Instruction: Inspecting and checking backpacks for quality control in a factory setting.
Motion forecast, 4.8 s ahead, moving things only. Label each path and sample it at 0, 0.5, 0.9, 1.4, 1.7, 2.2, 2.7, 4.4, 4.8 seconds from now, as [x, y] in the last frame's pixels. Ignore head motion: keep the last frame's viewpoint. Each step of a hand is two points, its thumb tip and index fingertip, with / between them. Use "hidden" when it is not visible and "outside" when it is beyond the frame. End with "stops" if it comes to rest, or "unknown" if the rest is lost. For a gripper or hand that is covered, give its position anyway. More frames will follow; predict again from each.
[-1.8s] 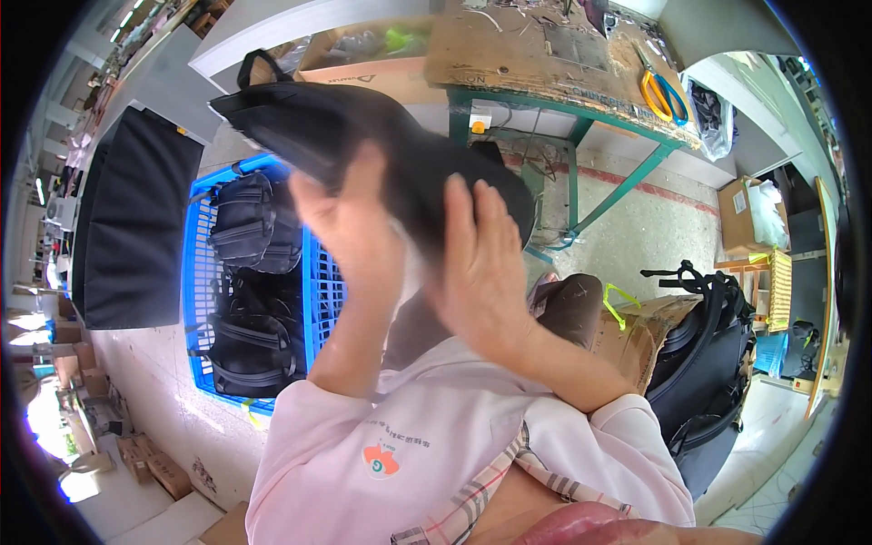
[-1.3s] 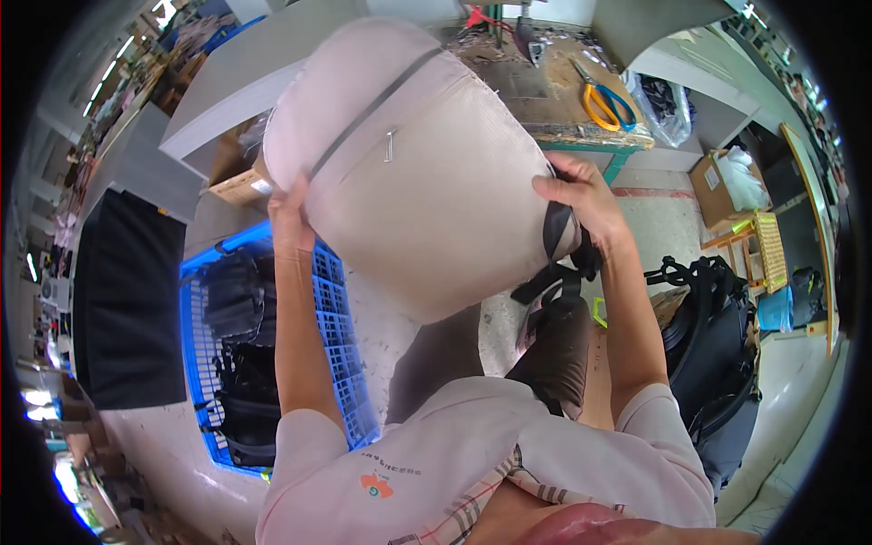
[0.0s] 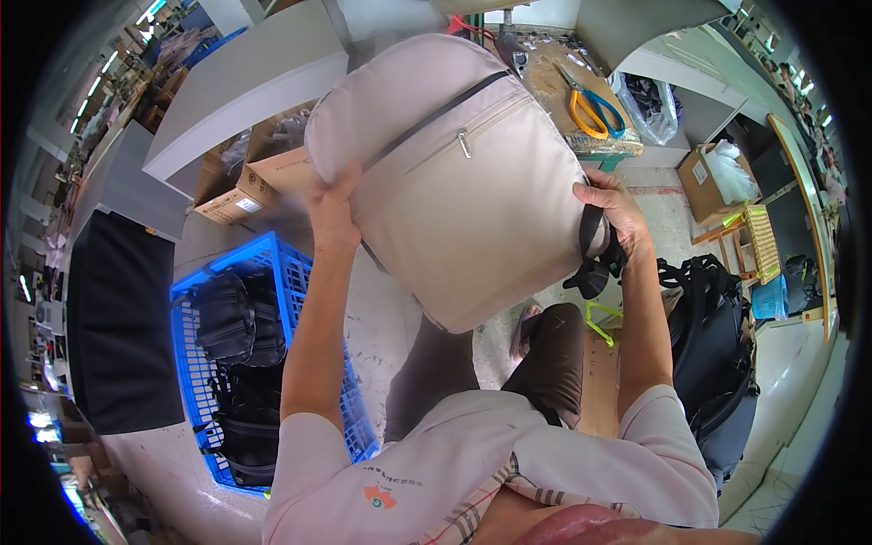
black backpack panel with pale lining: [450, 180] [447, 195] [341, 303] [343, 244] [396, 170] [411, 154] [433, 158] [302, 372] [302, 372]
black backpack panel with pale lining: [722, 416] [722, 416] [722, 416] [722, 416] [722, 416] [722, 416] [722, 416] [722, 416] [709, 448]
left hand: [356, 161]/[343, 152] [378, 197]/[309, 156] [277, 311]/[263, 271] [217, 305]/[245, 266] [285, 245]/[297, 212] [313, 203]/[325, 181] [340, 206]/[353, 185] [290, 411]/[276, 407] [436, 319]/[434, 300]
right hand: [574, 189]/[566, 175] [565, 229]/[551, 203] [415, 184]/[431, 155] [495, 310]/[491, 297] [536, 171]/[535, 162] [533, 125]/[532, 118] [561, 140]/[559, 134] [647, 351]/[655, 339] [708, 476]/[702, 494]

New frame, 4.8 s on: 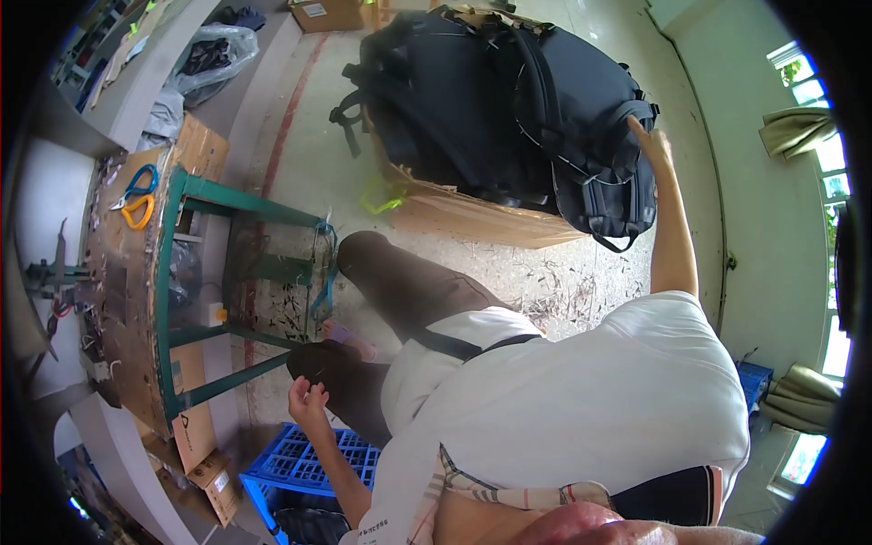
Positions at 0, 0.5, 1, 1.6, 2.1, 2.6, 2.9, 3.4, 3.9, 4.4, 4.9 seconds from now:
black backpack panel with pale lining: [583, 116] [591, 104] [402, 441] [172, 463] [133, 435] [139, 433] [184, 455] [162, 428] [154, 420] [221, 536] outside
left hand: [313, 387]/[298, 379] [309, 343]/[290, 327] [306, 414]/[275, 373] [162, 497]/[149, 490] [95, 455]/[82, 449] [118, 452]/[103, 441] [226, 500]/[216, 489] [214, 479]/[206, 463] [206, 470]/[200, 453] [272, 514]/[254, 500] [257, 518]/[251, 516]
right hand: [624, 121]/[643, 133] [621, 101]/[619, 90] [454, 403]/[424, 394] [179, 350]/[181, 350] [130, 319]/[134, 318] [138, 296]/[146, 297] [182, 394]/[169, 384] [142, 353]/[128, 341] [134, 324]/[130, 312] [186, 355]/[187, 337] [276, 447]/[231, 440]

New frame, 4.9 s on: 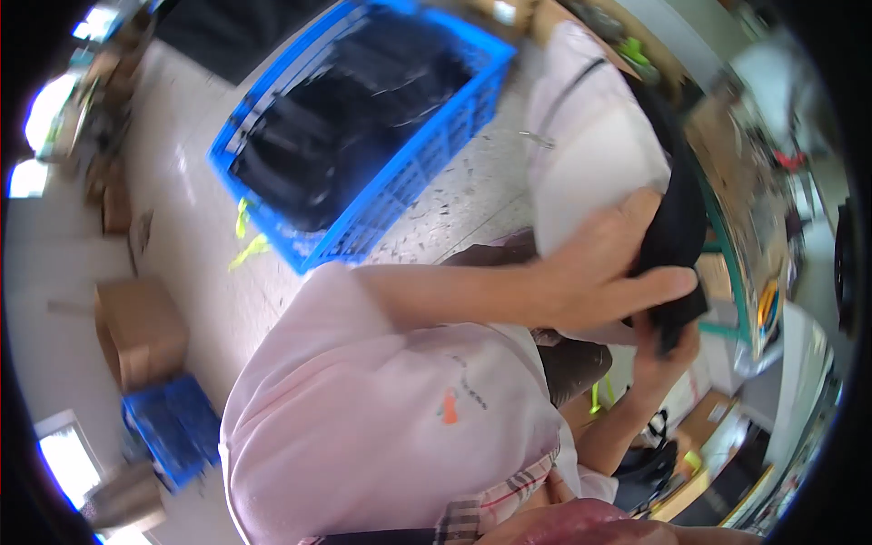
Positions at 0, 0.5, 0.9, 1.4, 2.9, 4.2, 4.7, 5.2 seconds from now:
black backpack panel with pale lining: [606, 184] [595, 241] [643, 193] [696, 214] [614, 191] [719, 158] [719, 172] [709, 186]
left hand: [661, 269]/[649, 227] [539, 114]/[548, 97] [633, 100]/[646, 87] [744, 106]/[735, 92] [530, 50]/[525, 28] [660, 79]/[658, 70] [669, 104]/[667, 89] [663, 142]/[662, 126]
right hand: [636, 307]/[675, 278] [662, 337]/[676, 317] [662, 285]/[696, 260] [730, 280]/[729, 279] [697, 268]/[715, 265] [760, 249]/[758, 245] [759, 264]/[757, 260] [750, 295]/[751, 288]

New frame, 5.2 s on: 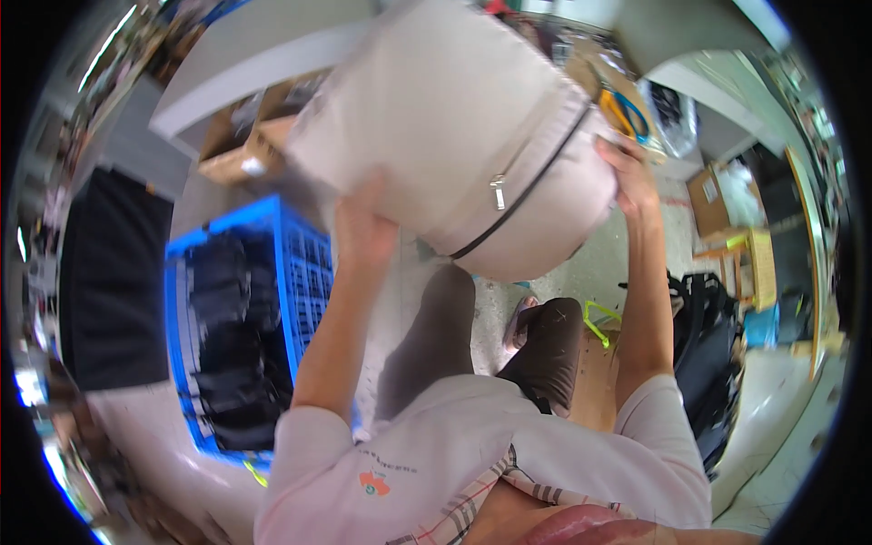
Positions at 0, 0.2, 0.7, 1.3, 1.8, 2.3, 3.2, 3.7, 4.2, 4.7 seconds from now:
black backpack panel with pale lining: [456, 136] [448, 181] [278, 371] [245, 362] hidden hidden hidden hidden hidden hidden
black backpack panel with pale lining: [706, 434] [706, 434] [706, 434] [706, 434] [678, 474] hidden [406, 250] [414, 128] [398, 111] [478, 168]
left hand: [378, 171]/[373, 153] [365, 222]/[384, 222] [219, 406]/[186, 382] [282, 280]/[273, 270] [402, 271]/[400, 249] [526, 315]/[537, 269] [249, 225]/[251, 205] [281, 88]/[270, 73] [281, 64]/[269, 46] [303, 177]/[291, 115]
right hand: [601, 144]/[597, 135] [567, 212]/[564, 187] [405, 371]/[382, 355] [692, 452]/[699, 454] [656, 495]/[651, 515] [694, 526]/[708, 529] [589, 315]/[590, 251] [560, 181]/[562, 172] [540, 143]/[543, 131] [604, 203]/[611, 198]

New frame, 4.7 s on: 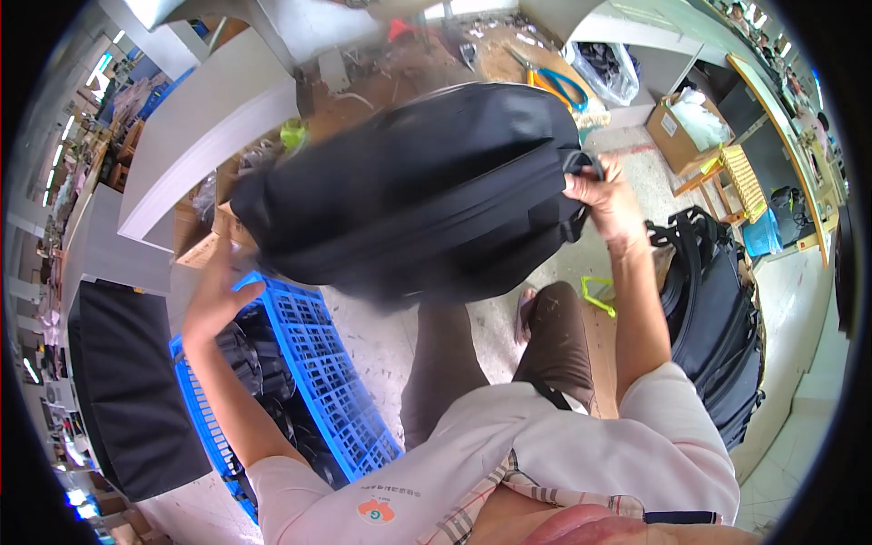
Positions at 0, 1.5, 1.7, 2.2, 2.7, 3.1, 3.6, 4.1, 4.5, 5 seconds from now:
black backpack panel with pale lining: [416, 198] [386, 228] [287, 335] [332, 312] [426, 217] [435, 187] [413, 175] [429, 298] [300, 379] [298, 316]
left hand: [261, 262]/[232, 206] [287, 228]/[281, 206] [214, 333]/[215, 311] [202, 273]/[173, 263] [294, 162]/[288, 155] [313, 133]/[303, 127] [285, 127]/[274, 123] [387, 270]/[359, 171] [213, 447]/[193, 402] [235, 394]/[215, 358]
right hand: [550, 184]/[556, 176] [482, 227]/[485, 208] [395, 374]/[395, 264] [447, 291]/[427, 269] [493, 163]/[489, 157] [498, 136]/[497, 130] [475, 118]/[482, 107] [416, 253]/[412, 229] [478, 333]/[475, 297] [456, 293]/[448, 283]

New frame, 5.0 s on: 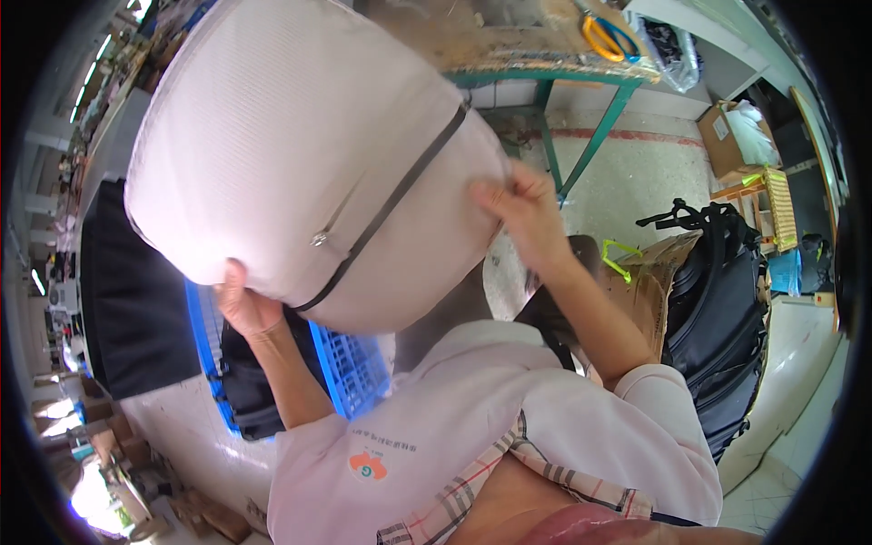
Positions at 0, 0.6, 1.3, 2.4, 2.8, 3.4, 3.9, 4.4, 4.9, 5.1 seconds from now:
black backpack panel with pale lining: [313, 163] [418, 32] [435, 25] [199, 410] [203, 288] [300, 294] stops
black backpack panel with pale lining: [722, 388] [722, 388] [722, 388] [722, 388] [722, 388] [722, 388] [723, 420] [733, 427] [714, 409] [711, 401]
left hand: [230, 260]/[220, 227] [349, 128]/[335, 103] [391, 136]/[380, 109] [319, 317]/[306, 301] [205, 327]/[189, 319] [414, 251]/[411, 235] [432, 248]/[427, 234] [467, 231]/[465, 215] [449, 251]/[444, 234] [454, 259]/[449, 243]
right hand: [476, 190]/[470, 181] [537, 43]/[534, 41] [573, 58]/[568, 47] [378, 337]/[344, 333] [505, 222]/[500, 197] [696, 456]/[690, 476] [679, 455]/[669, 475] [722, 469]/[714, 464] [682, 429]/[665, 442] [686, 422]/[662, 428]

